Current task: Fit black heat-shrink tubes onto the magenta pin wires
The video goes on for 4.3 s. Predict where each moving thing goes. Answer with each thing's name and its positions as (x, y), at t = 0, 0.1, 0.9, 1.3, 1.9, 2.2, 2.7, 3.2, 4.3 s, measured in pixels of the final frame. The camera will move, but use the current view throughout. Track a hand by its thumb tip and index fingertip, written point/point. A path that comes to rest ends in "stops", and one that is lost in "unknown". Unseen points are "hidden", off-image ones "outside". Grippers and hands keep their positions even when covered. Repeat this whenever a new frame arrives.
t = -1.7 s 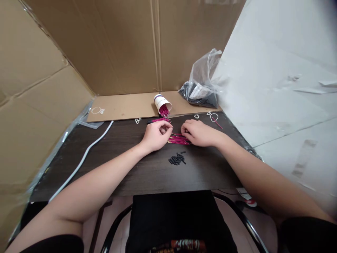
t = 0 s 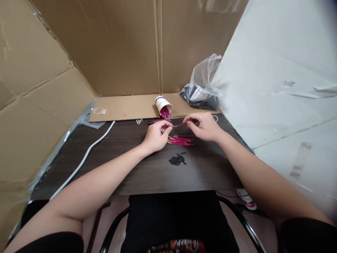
magenta pin wire: (179, 125) (179, 125) (179, 127) (178, 127) (175, 128) (165, 124) hidden hidden hidden
left hand: (171, 128)/(173, 128) (172, 128)/(173, 129) (173, 130)/(174, 130) (172, 131)/(173, 127) (172, 129)/(173, 130) (161, 123)/(161, 125) (161, 125)/(160, 126) (184, 146)/(181, 146) (171, 126)/(172, 123)
right hand: (188, 123)/(183, 125) (188, 123)/(183, 126) (186, 125)/(181, 128) (185, 125)/(181, 127) (181, 129)/(178, 125) (185, 131)/(186, 130) (184, 134)/(185, 137) (184, 127)/(182, 128) (183, 122)/(182, 125)

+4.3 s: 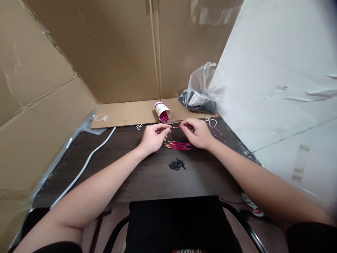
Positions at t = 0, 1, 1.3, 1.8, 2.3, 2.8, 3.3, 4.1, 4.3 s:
magenta pin wire: (177, 127) (177, 129) (177, 131) (177, 132) (176, 133) (165, 130) hidden hidden hidden
left hand: (171, 130)/(171, 128) (172, 132)/(172, 131) (173, 133)/(174, 132) (173, 134)/(174, 133) (176, 137)/(176, 133) (160, 128)/(160, 129) (159, 131)/(158, 131) (165, 133)/(166, 127) (165, 133)/(167, 128)
right hand: (182, 127)/(181, 130) (182, 129)/(181, 133) (180, 131)/(180, 134) (180, 131)/(180, 135) (178, 132)/(178, 136) (182, 133)/(183, 131) (179, 140)/(181, 142) stops

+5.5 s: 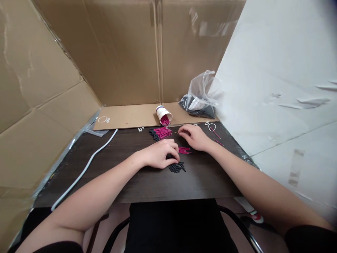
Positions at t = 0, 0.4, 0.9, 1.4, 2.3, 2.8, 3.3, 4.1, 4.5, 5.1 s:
magenta pin wire: (178, 134) (179, 129) (178, 131) (177, 133) (178, 134) (177, 135) (177, 136) (166, 132) hidden hidden
left hand: (179, 162)/(179, 165) (177, 148)/(176, 149) (172, 134)/(173, 132) (173, 134)/(174, 133) (173, 136)/(175, 136) (174, 137)/(175, 135) (175, 138)/(176, 135) (160, 131)/(160, 133) (159, 135)/(157, 136) (174, 155)/(175, 155)
right hand: (180, 133)/(179, 135) (182, 130)/(180, 132) (181, 131)/(180, 134) (180, 133)/(181, 136) (181, 134)/(182, 137) (180, 134)/(180, 138) (179, 135)/(180, 139) (181, 138)/(183, 136) (180, 146)/(181, 148) (180, 144)/(183, 147)

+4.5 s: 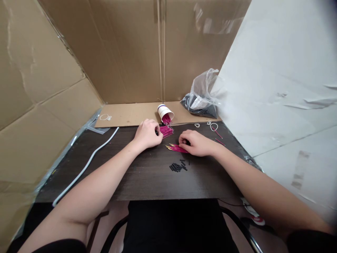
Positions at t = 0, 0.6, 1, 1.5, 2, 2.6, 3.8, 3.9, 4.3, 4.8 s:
magenta pin wire: hidden hidden (178, 138) (177, 136) (177, 136) (177, 137) (179, 131) (179, 131) (178, 133) (178, 134)
left hand: (160, 133)/(158, 134) (175, 153)/(176, 154) (183, 160)/(194, 163) (185, 160)/(187, 163) (185, 157)/(184, 159) (179, 159)/(180, 160) (173, 133)/(174, 131) (173, 133)/(174, 131) (175, 136)/(177, 135) (175, 136)/(177, 135)
right hand: (181, 145)/(182, 147) (182, 143)/(184, 146) (182, 138)/(178, 138) (181, 136)/(178, 139) (181, 136)/(178, 139) (181, 137)/(179, 139) (182, 131)/(182, 134) (182, 131)/(183, 134) (183, 133)/(182, 135) (182, 134)/(181, 137)

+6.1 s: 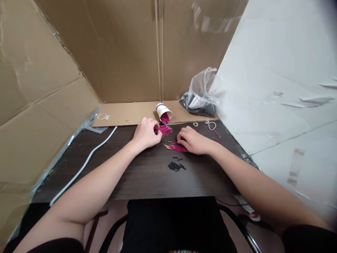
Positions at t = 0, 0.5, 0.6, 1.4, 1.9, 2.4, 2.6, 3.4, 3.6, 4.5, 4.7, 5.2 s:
magenta pin wire: hidden (177, 136) (178, 133) (178, 128) (178, 130) (176, 132) (177, 132) (176, 134) (174, 133) hidden hidden hidden
left hand: (158, 131)/(158, 132) (177, 157)/(177, 158) (176, 158)/(176, 159) (171, 131)/(171, 129) (172, 133)/(173, 131) (173, 134)/(174, 133) (173, 134)/(174, 133) (175, 137)/(176, 134) (171, 133)/(172, 134) (168, 138)/(168, 139) (174, 148)/(173, 149) (179, 158)/(180, 161)
right hand: (178, 141)/(180, 143) (181, 135)/(182, 137) (181, 133)/(182, 135) (182, 128)/(181, 131) (181, 129)/(181, 132) (180, 132)/(180, 135) (180, 132)/(180, 135) (177, 134)/(177, 136) (177, 135)/(176, 133) (181, 141)/(182, 144) (182, 144)/(183, 145) (180, 134)/(179, 135)

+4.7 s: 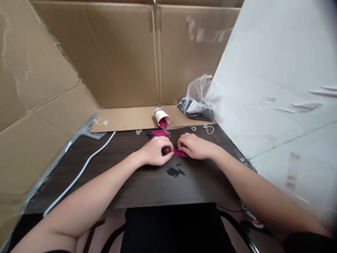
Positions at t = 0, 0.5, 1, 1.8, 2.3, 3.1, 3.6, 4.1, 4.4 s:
magenta pin wire: hidden (175, 139) (176, 134) (174, 135) (174, 137) (174, 138) (173, 138) (164, 134) hidden
left hand: (172, 153)/(172, 154) (178, 163)/(179, 167) (171, 139)/(171, 137) (171, 138)/(171, 136) (172, 139)/(174, 139) (173, 140)/(174, 139) (171, 139)/(171, 140) (157, 136)/(156, 137) (157, 137)/(155, 138)
right hand: (180, 148)/(181, 150) (179, 139)/(178, 140) (179, 134)/(177, 136) (178, 135)/(177, 137) (177, 137)/(175, 140) (177, 138)/(175, 140) (176, 140)/(174, 137) (178, 149)/(180, 150) (178, 148)/(180, 151)

